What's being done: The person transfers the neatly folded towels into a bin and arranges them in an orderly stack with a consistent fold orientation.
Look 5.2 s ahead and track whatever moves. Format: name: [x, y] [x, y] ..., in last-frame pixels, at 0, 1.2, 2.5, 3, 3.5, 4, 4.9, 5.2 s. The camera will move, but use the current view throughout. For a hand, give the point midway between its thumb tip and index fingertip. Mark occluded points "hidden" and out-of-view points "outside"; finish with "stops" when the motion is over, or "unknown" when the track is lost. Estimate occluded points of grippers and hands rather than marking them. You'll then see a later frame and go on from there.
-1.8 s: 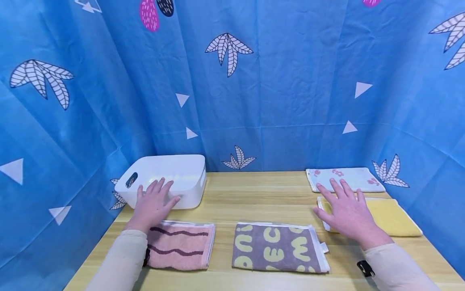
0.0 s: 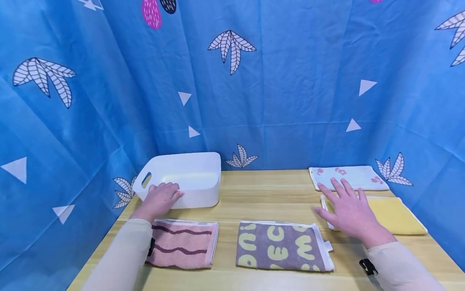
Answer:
white plastic bin: [179, 179] [214, 183] [260, 181] [271, 177] stops
left hand: [178, 195] [215, 198] [262, 195] [273, 191] [275, 190] [255, 193] [237, 245] [237, 246]

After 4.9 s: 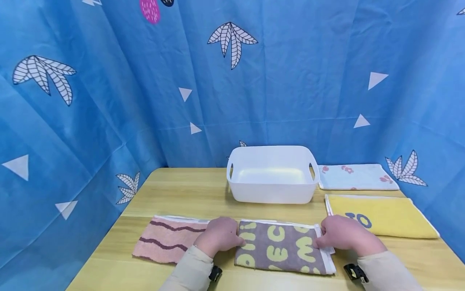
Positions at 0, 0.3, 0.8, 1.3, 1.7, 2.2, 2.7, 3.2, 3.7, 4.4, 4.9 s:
gray towel with yellow letters: [283, 247] [284, 247] [283, 247] [282, 241] [279, 233] [278, 218] [274, 201] [273, 180] [271, 165] [269, 164] [266, 179]
left hand: [236, 245] [236, 245] [235, 245] [234, 241] [234, 231] [231, 213] [229, 194] [230, 176] [232, 162] [234, 159] [237, 163]
right hand: [319, 245] [316, 248] [316, 245] [314, 236] [313, 228] [308, 210] [310, 198] [310, 176] [304, 160] [299, 159] [300, 160]

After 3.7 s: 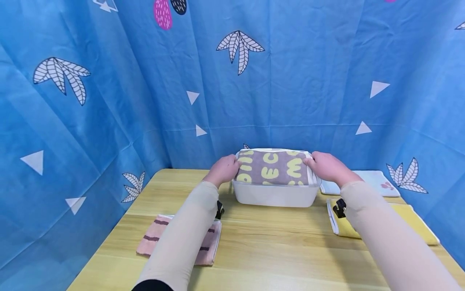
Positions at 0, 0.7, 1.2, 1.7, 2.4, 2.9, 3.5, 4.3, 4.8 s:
gray towel with yellow letters: [275, 167] [273, 167] [268, 181] stops
pink towel with wavy stripes: [154, 234] [154, 234] [154, 234] [154, 234] [154, 234] [154, 234] [154, 234] [193, 241] [190, 242]
left hand: [236, 164] [238, 161] [241, 165] [241, 167] [241, 166] [243, 169] [229, 181] [195, 237] [194, 241]

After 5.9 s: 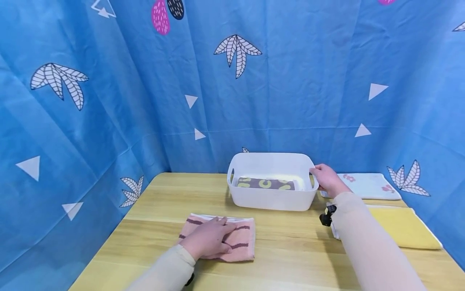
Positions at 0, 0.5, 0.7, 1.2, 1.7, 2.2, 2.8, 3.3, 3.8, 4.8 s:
pink towel with wavy stripes: [219, 238] [255, 235] [262, 235] [271, 235] stops
left hand: [233, 239] [268, 239] [274, 238] [285, 237] [272, 220] [239, 213] [233, 225] [232, 231] stops
right hand: [309, 169] [309, 168] [309, 169] [309, 169] [318, 175] [312, 213] [301, 226] [301, 231] stops

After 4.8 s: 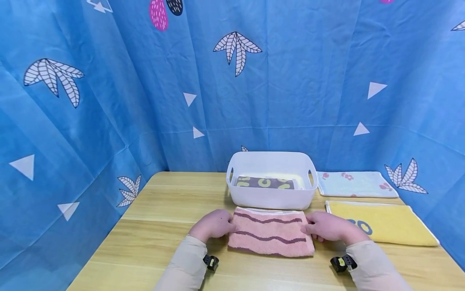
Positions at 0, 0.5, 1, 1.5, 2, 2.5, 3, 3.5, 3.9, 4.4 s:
pink towel with wavy stripes: [271, 232] [271, 224] [271, 211] [271, 191] [270, 177] [269, 169] [270, 169] [268, 175] [267, 182] [267, 182]
left hand: [231, 230] [231, 223] [230, 208] [231, 190] [230, 176] [234, 167] [237, 167] [236, 168] [236, 169] [227, 170]
right hand: [301, 232] [302, 222] [304, 206] [303, 188] [301, 173] [298, 166] stops

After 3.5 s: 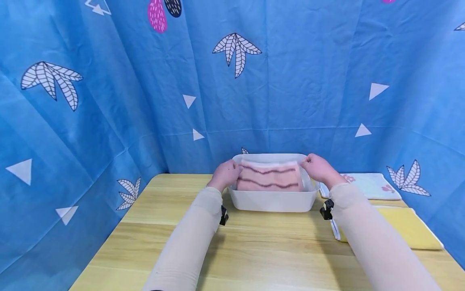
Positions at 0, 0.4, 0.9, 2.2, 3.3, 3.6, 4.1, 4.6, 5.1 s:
yellow towel with blue letters: [405, 227] [405, 227] [405, 227] [405, 227] [362, 232] [351, 235] [339, 247] [325, 257] [301, 245]
left hand: [236, 170] [236, 171] [227, 172] stops
right hand: [300, 165] [300, 165] [301, 165] [348, 202] [358, 221] [352, 224] [335, 230] [313, 234] [283, 237]

